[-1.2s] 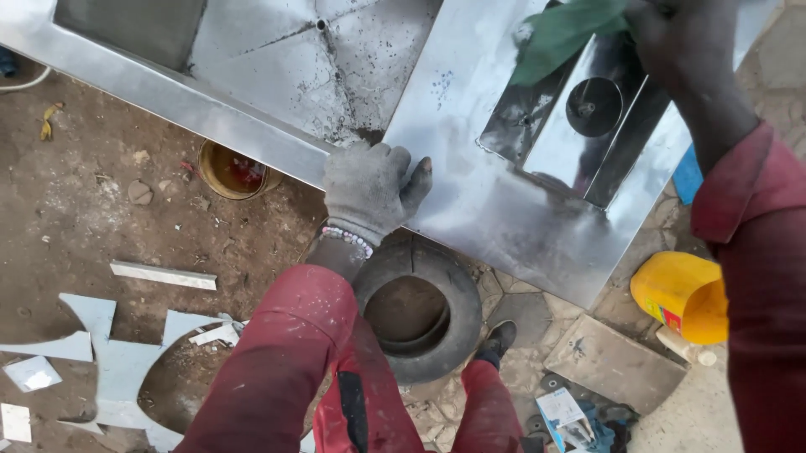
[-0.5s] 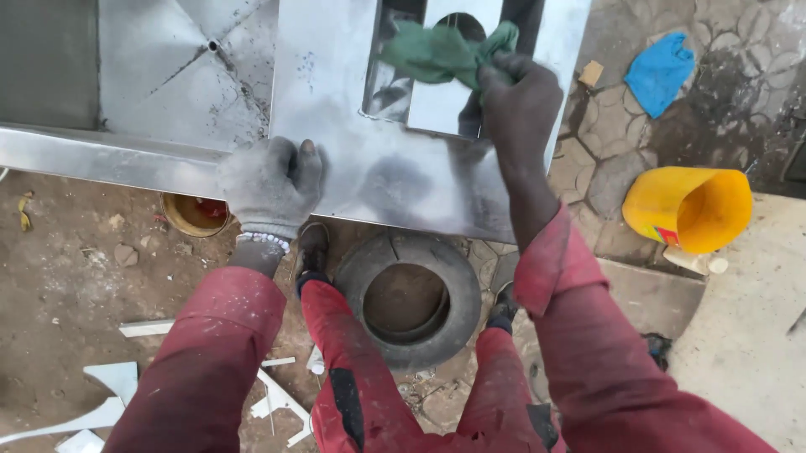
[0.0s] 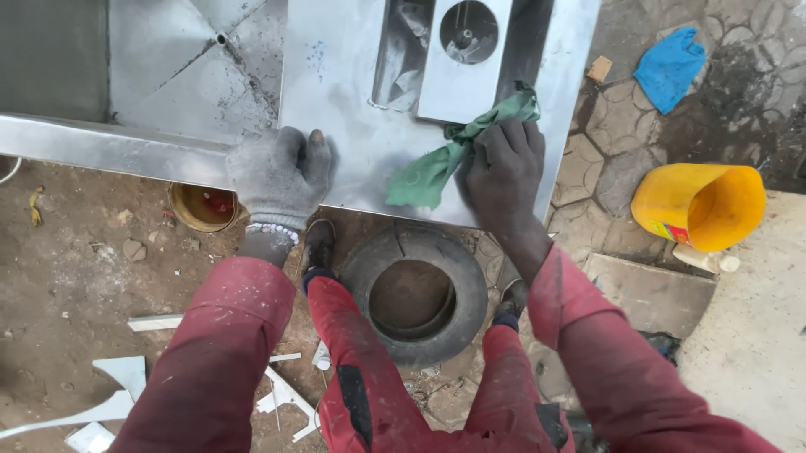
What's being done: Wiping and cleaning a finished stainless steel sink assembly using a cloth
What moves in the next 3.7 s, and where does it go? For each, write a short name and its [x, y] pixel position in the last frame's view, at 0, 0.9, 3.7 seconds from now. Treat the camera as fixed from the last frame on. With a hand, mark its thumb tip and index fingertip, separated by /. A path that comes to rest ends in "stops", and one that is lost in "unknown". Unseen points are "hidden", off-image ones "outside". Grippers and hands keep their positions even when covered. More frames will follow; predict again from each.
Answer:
right hand: [479, 134]/[476, 147] [454, 163]/[450, 141] unknown

